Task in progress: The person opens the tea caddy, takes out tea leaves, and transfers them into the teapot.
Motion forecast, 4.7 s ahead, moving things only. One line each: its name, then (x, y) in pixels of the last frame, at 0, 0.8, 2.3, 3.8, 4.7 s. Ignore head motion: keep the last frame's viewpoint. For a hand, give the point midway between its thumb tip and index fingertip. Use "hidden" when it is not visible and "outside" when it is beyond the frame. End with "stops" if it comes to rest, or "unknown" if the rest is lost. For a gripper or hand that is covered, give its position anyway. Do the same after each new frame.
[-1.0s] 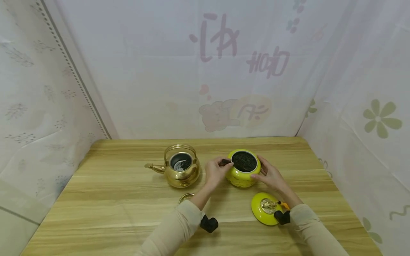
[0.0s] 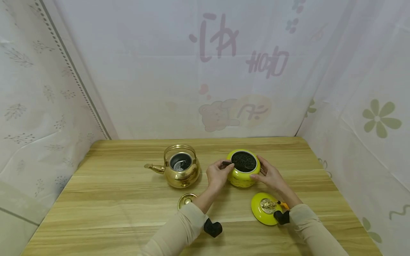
dark wooden tea scoop: (232, 164) (233, 164) (228, 161) (166, 167) (160, 167)
left hand: (228, 165) (230, 164) (218, 161) (148, 172) (142, 170)
right hand: (250, 166) (250, 166) (252, 166) (200, 163) (187, 163)

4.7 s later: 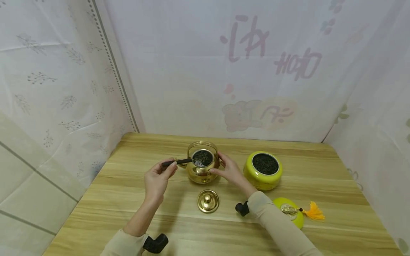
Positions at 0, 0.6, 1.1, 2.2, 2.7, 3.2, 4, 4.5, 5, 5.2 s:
dark wooden tea scoop: (184, 161) (187, 159) (192, 158) (151, 182) (147, 186) (154, 190) stops
gold teapot lid: (208, 201) (208, 201) (208, 201) (208, 201) (208, 201) (208, 201) (208, 201) (208, 200) (203, 190) (198, 175)
left hand: (168, 163) (175, 158) (181, 159) (136, 185) (134, 191) (142, 199) (153, 191) (203, 199) (198, 189) (191, 173)

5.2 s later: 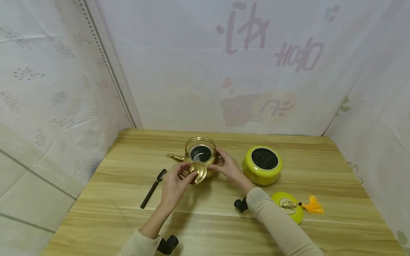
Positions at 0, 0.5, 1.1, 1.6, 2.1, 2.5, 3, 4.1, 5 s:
gold teapot lid: (195, 173) (201, 155) stops
left hand: (189, 170) (192, 151) (195, 150) (196, 151) (196, 151) (196, 151) (194, 153) (212, 167) (234, 166)
right hand: (206, 158) (207, 157) (207, 158) (207, 158) (207, 158) (207, 158) (207, 158) (238, 170) (280, 191)

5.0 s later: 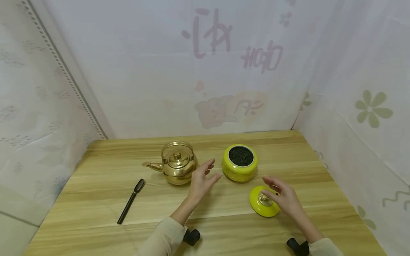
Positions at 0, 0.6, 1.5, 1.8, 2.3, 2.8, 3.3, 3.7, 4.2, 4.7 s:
yellow tea caddy lid with tassel: (265, 201) (265, 200) (265, 200) (265, 200) (274, 179) (255, 153) (242, 152) stops
left hand: (213, 167) (224, 162) stops
right hand: (258, 186) (262, 199) (263, 199) (263, 199) (275, 178) (257, 150) (242, 149) (239, 151) stops

